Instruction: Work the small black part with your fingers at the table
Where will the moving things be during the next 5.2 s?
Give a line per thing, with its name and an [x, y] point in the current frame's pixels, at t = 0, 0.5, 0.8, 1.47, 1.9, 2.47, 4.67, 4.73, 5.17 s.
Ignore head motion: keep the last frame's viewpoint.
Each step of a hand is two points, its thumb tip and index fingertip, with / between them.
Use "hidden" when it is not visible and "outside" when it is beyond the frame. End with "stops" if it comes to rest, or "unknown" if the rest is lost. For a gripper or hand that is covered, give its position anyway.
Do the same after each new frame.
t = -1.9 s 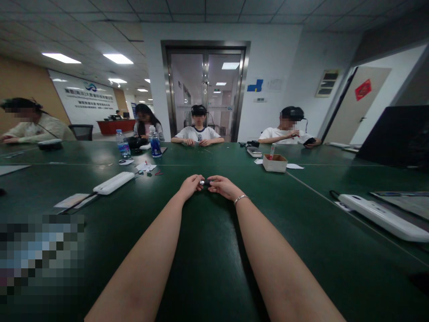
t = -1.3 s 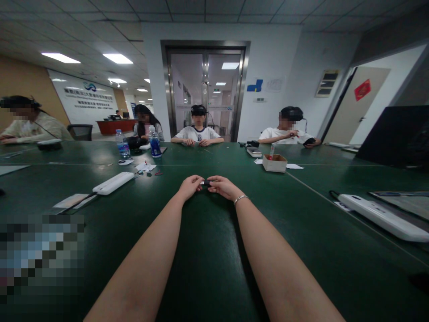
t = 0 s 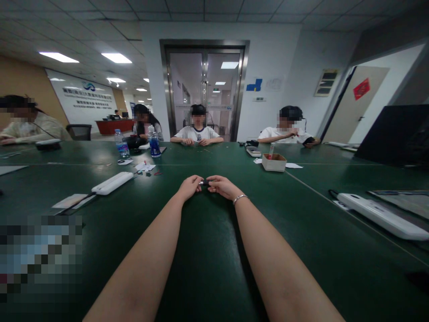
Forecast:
small black part: [205, 184] [205, 184] [205, 184] [204, 183] [203, 185] [204, 185] [238, 196] [232, 190] [217, 180]
right hand: [208, 184]/[207, 179] [209, 185]/[207, 179] [209, 185]/[207, 180] [208, 186]/[206, 180] [204, 192]/[204, 184] [199, 192]/[205, 187] [233, 204]/[235, 202] [227, 199]/[228, 198] [213, 187]/[216, 186]

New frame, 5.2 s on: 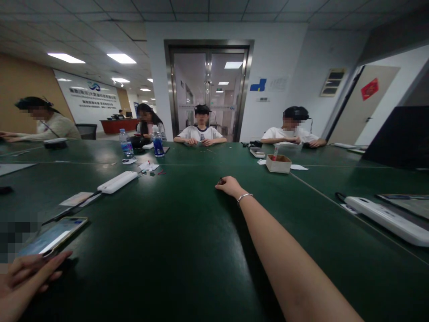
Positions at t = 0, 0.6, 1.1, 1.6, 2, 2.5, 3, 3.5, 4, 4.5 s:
small black part: [221, 182] [220, 181] [218, 183] [211, 180] stops
right hand: [216, 188]/[219, 187] [215, 186]/[216, 184] [214, 187]/[214, 187] [213, 178]/[213, 177] [216, 179]/[215, 176] stops

